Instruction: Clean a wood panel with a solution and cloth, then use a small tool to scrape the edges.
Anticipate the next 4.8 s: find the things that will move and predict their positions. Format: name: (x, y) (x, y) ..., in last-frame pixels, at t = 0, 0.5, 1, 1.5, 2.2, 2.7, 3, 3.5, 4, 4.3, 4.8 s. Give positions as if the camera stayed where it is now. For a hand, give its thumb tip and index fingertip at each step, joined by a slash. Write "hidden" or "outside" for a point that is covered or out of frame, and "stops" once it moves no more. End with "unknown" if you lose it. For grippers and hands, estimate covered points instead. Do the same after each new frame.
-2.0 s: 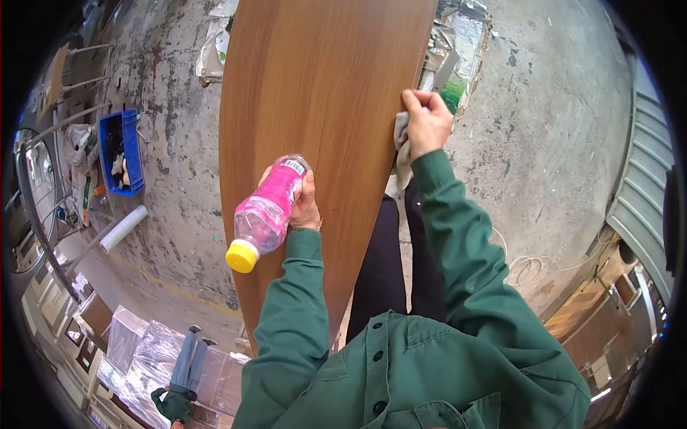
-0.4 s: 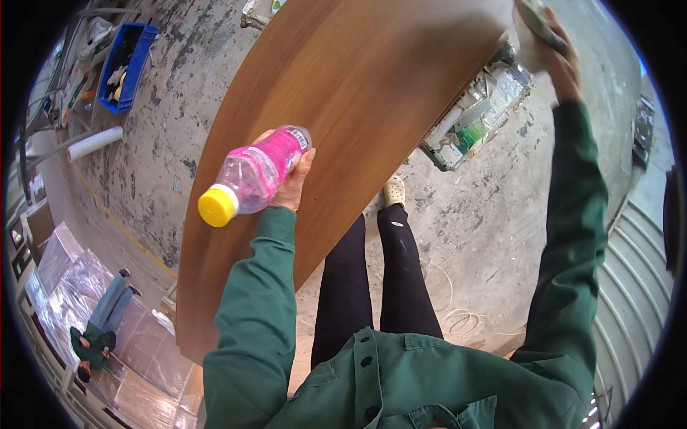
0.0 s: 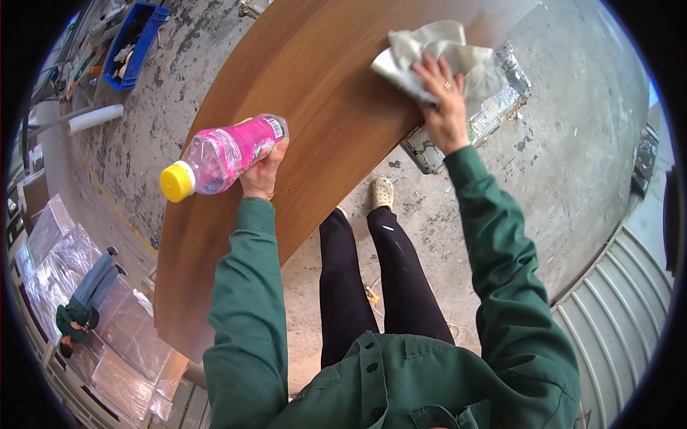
pink-labelled plastic bottle with yellow cap: (228, 156) (184, 222) (215, 333) (221, 356) (243, 395) (272, 414) (263, 396) (265, 404) (262, 413) (254, 418) (245, 410)
stained grey-white wiping cloth: (435, 64) (323, 268) outside (327, 120) (244, 296) (320, 312) (366, 193) (334, 174) (303, 200) (257, 299) (237, 363)
left hand: (286, 142)/(258, 123) (222, 195)/(203, 187) (234, 313)/(218, 300) (234, 338)/(224, 327) (243, 382)/(240, 378) (268, 399)/(267, 401) (275, 393)/(269, 395) (276, 408)/(258, 397) (271, 419)/(254, 406) (262, 421)/(251, 415) (253, 413)/(242, 407)
right hand: (421, 97)/(414, 64) (337, 258)/(323, 248) (470, 2)/outside (328, 138)/(307, 113) (264, 307)/(236, 304) (307, 314)/(309, 305) (361, 220)/(359, 199) (368, 164)/(361, 155) (334, 206)/(325, 199) (258, 304)/(259, 293) (229, 366)/(230, 355)

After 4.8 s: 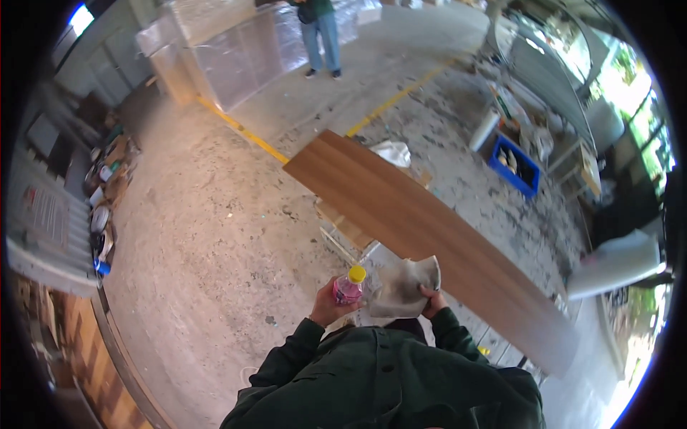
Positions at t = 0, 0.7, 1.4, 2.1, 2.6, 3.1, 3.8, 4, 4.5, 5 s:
pink-labelled plastic bottle with yellow cap: (349, 287) (423, 216) (375, 172) (375, 170) (359, 170) (350, 177) (330, 180) (331, 182) (340, 187) (324, 164)
stained grey-white wiping cloth: (404, 286) (437, 226) (397, 202) (476, 243) (395, 187) (480, 240) (430, 210) (495, 263) (501, 271) (402, 185)
left hand: (361, 305)/(351, 282) (417, 243)/(408, 225) (368, 196)/(358, 188) (370, 191)/(365, 178) (353, 182)/(343, 171) (352, 193)/(345, 181) (334, 193)/(323, 182) (335, 192)/(321, 184) (348, 200)/(337, 192) (338, 181)/(326, 174)
right hand: (421, 286)/(414, 282) (445, 228)/(436, 225) (404, 205)/(398, 204) (483, 247)/(481, 247) (377, 194)/(387, 181) (468, 243)/(475, 235) (421, 222)/(430, 207) (487, 268)/(493, 262) (491, 268)/(498, 266) (391, 195)/(399, 178)

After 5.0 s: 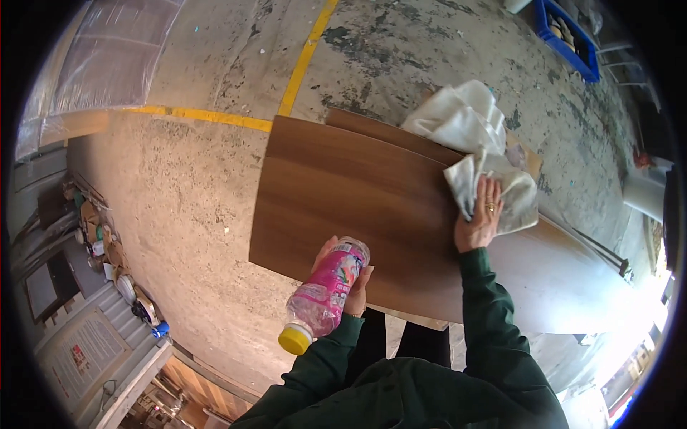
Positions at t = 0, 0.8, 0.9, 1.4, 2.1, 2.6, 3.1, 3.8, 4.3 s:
pink-labelled plastic bottle with yellow cap: (327, 293) (269, 266) (268, 267) (284, 274) (291, 279) (563, 303) (579, 294) stops
stained grey-white wiping cloth: (491, 191) (304, 126) (323, 141) (531, 233) (435, 173) (587, 247) (587, 277) (478, 330) (335, 253)
left hand: (369, 265)/(333, 245) (328, 274)/(308, 239) (326, 272)/(301, 240) (327, 263)/(300, 239) (309, 255)/(280, 243) (516, 290)/(521, 261) (551, 283)/(560, 268) (505, 338)/(512, 287) (346, 254)/(319, 245)
right hand: (471, 212)/(483, 176) (292, 157)/(285, 122) (317, 183)/(311, 141) (504, 224)/(524, 214) (423, 208)/(435, 170) (578, 253)/(587, 244) (580, 270)/(588, 267) (486, 295)/(474, 285) (456, 221)/(456, 215)

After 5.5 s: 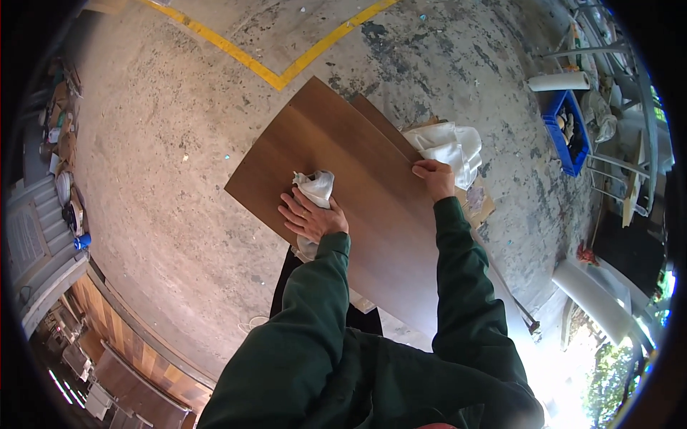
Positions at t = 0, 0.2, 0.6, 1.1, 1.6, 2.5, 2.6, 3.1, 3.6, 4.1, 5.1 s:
stained grey-white wiping cloth: (313, 198) (310, 199) (309, 199) (311, 199) (312, 200) (320, 198) (320, 198) (323, 201) hidden hidden (333, 197)
right hand: (414, 169)/(417, 165) (404, 159)/(407, 155) (426, 187)/(428, 181) (404, 163)/(407, 161) (407, 163)/(410, 160) (386, 135)/(390, 132) (396, 149)/(398, 146) (389, 143)/(391, 138) (386, 139)/(390, 136) (377, 130)/(382, 123) (367, 115)/(372, 110)

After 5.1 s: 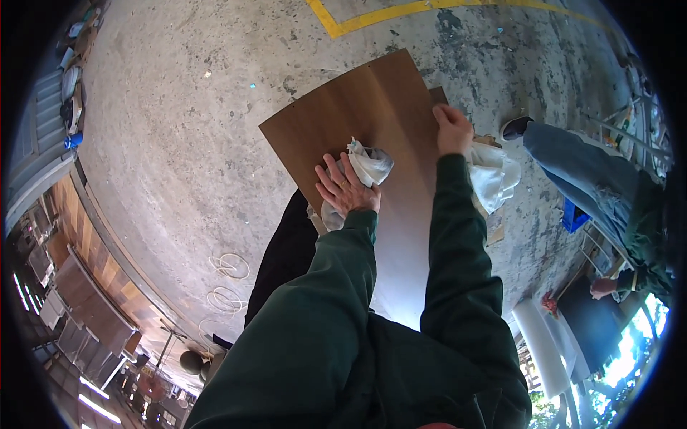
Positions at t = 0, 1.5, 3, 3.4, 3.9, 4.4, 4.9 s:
right hand: (432, 106)/(437, 103) (415, 63)/(416, 60) (408, 63)/(413, 51) (406, 56)/(415, 44) (407, 60)/(416, 47) (405, 62)/(415, 49) (472, 78)/(467, 80)

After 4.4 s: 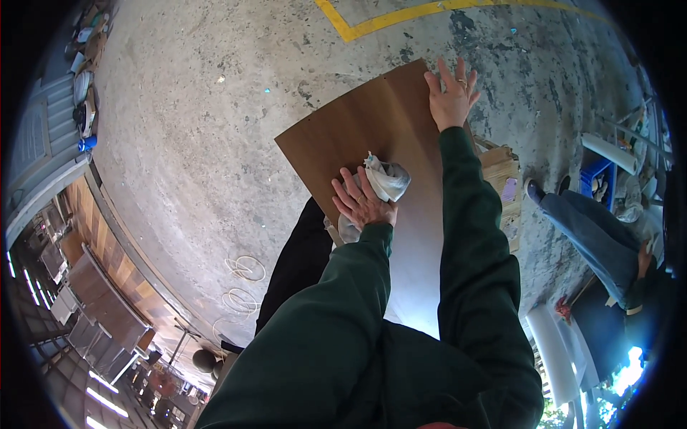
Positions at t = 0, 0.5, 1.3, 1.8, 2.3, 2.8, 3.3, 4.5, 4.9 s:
stained grey-white wiping cloth: (384, 183) (383, 183) (363, 180) (367, 173) (352, 147) (354, 131) (367, 211) (403, 350) (429, 349)
left hand: (391, 195)/(359, 166) (393, 193)/(360, 164) (372, 178)/(347, 165) (370, 172)/(342, 162) (375, 157)/(349, 139) (376, 148)/(347, 132) (384, 171)/(363, 165) (400, 359)/(400, 343) (427, 350)/(438, 347)
right hand: (427, 69)/(436, 56) (495, 87)/(490, 89) (430, 113)/(445, 102) (420, 105)/(429, 100) (421, 277)/(432, 279) (389, 269)/(408, 275) (347, 267)/(354, 251) (357, 386)/(356, 381) (384, 381)/(381, 377)

